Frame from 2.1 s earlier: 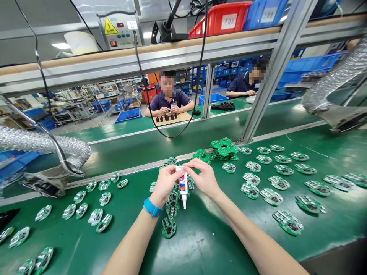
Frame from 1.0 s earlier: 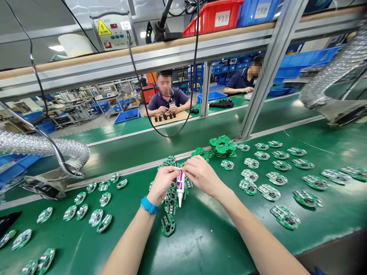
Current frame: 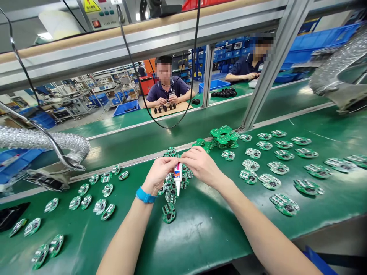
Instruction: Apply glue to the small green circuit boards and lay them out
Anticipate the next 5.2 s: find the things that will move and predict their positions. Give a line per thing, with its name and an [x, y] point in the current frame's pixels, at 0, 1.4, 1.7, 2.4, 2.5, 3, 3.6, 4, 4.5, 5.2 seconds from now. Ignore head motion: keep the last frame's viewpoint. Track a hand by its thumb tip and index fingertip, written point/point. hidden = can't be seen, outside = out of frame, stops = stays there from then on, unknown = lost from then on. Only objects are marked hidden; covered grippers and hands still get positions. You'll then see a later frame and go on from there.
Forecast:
white glue tube: [178, 174] [176, 168] [150, 169] [146, 174] [145, 174] [144, 173] [151, 178] [154, 178] [152, 178] [157, 180]
small green circuit board: hidden hidden hidden [182, 168] [182, 168] [176, 170] [170, 182] stops
left hand: [183, 160]/[181, 164] [178, 153]/[179, 161] [145, 157]/[150, 159] [137, 167]/[147, 166] [137, 167]/[146, 166] [135, 166]/[143, 166] [146, 171]/[150, 169] [150, 174]/[153, 171] [150, 175]/[152, 171] [152, 178]/[153, 173]
right hand: [183, 160]/[176, 164] [185, 151]/[182, 154] [184, 158]/[187, 155] [179, 173]/[181, 164] [180, 174]/[181, 163] [174, 175]/[172, 163] [168, 187]/[165, 175] stops

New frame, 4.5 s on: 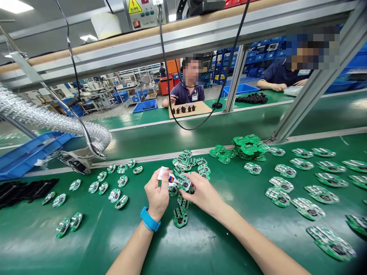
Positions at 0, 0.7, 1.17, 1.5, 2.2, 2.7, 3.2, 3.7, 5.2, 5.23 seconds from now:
white glue tube: [168, 176] [173, 179] [168, 177] [171, 179] [172, 181] [173, 181] [159, 175] [149, 170] [162, 175] [162, 175]
small green circuit board: [183, 182] [184, 184] [183, 185] [183, 185] [185, 187] [185, 187] [182, 182] [240, 175] [244, 177] [244, 177]
left hand: [166, 172]/[168, 169] [169, 176]/[170, 171] [166, 174]/[167, 169] [167, 177]/[168, 172] [170, 178]/[171, 173] [170, 180]/[170, 173] [156, 172]/[157, 168] [143, 165]/[148, 163] [157, 170]/[161, 169] [157, 170]/[162, 169]
right hand: [183, 189]/[180, 176] [182, 191]/[179, 178] [182, 192]/[179, 177] [181, 192]/[178, 177] [180, 193]/[177, 178] [179, 195]/[176, 179] [178, 191]/[179, 174] [234, 180]/[239, 171] [189, 184]/[189, 188] [190, 184]/[190, 189]

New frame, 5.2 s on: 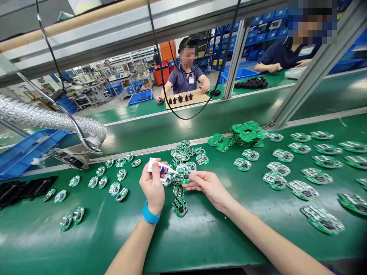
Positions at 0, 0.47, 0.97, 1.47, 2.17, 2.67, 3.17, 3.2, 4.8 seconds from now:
white glue tube: [160, 167] [164, 169] [169, 172] [170, 173] [170, 172] [174, 176] stops
left hand: [154, 162]/[159, 161] [159, 165]/[163, 162] [167, 172]/[168, 165] [168, 172]/[168, 166] [170, 174]/[171, 167] [173, 177]/[173, 169] [174, 177]/[174, 170] stops
right hand: [188, 173]/[188, 178] [187, 177]/[188, 179] [186, 179]/[187, 181] [187, 178]/[188, 181] [187, 177]/[189, 181] [189, 176]/[190, 179] [189, 175]/[191, 179] [189, 175]/[191, 179] [184, 183]/[189, 186]

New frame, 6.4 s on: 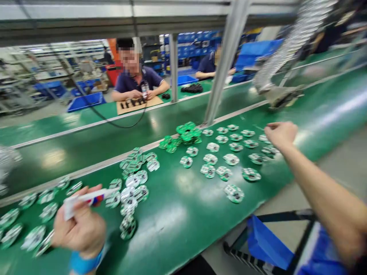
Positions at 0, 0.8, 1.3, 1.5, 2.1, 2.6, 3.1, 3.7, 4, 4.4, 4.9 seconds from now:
white glue tube: [89, 200] [81, 201] [97, 201] [102, 201] [107, 201] [106, 200] [106, 200] [103, 200] [111, 204] [111, 203] [104, 203]
left hand: [92, 187]/[95, 183] [68, 200]/[86, 189] [87, 199]/[99, 189] [96, 200]/[103, 190] [107, 201]/[109, 192] [104, 200]/[107, 191] [106, 201]/[108, 192] [99, 202]/[102, 192] [111, 205]/[114, 195] [109, 203]/[111, 194] [102, 202]/[105, 192]
right hand: [263, 122]/[258, 123] [132, 198]/[143, 196] [127, 197]/[138, 191] [126, 199]/[136, 195] [124, 200]/[135, 197] [125, 199]/[136, 197] [125, 199]/[136, 197] [126, 198]/[137, 195] [126, 198]/[137, 195] [127, 196]/[137, 194] [128, 195]/[138, 194]

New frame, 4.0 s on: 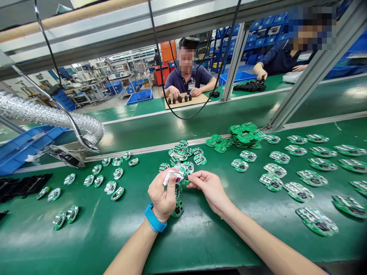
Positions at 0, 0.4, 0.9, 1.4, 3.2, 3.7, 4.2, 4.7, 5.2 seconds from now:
white glue tube: [173, 176] [172, 176] [167, 174] [171, 175] hidden hidden [153, 165] [152, 165] [155, 168]
small green circuit board: [182, 175] [182, 177] [183, 174] [179, 181] hidden outside outside outside hidden
left hand: [173, 177]/[175, 170] [171, 175]/[172, 169] [166, 173]/[166, 167] [170, 176]/[171, 168] unknown
right hand: [185, 176]/[190, 178] [186, 175]/[190, 178] [187, 174]/[191, 178] [181, 181]/[186, 182] outside outside unknown

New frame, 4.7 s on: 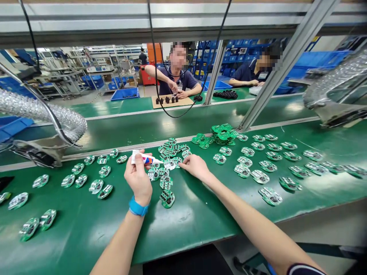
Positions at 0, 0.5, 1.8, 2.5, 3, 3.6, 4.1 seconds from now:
white glue tube: [146, 159] [150, 161] [159, 165] [157, 164] [155, 164] [157, 165] [154, 163]
left hand: [137, 153]/[143, 152] [144, 155]/[150, 154] [157, 164]/[157, 159] [156, 164]/[155, 159] [153, 162]/[153, 158] [155, 164]/[155, 159] [151, 162]/[152, 157]
right hand: [179, 165]/[183, 168] [181, 157]/[184, 162] [172, 166]/[175, 173] [172, 166]/[174, 172] [172, 166]/[174, 172] [170, 170]/[173, 176] [170, 170]/[173, 175]

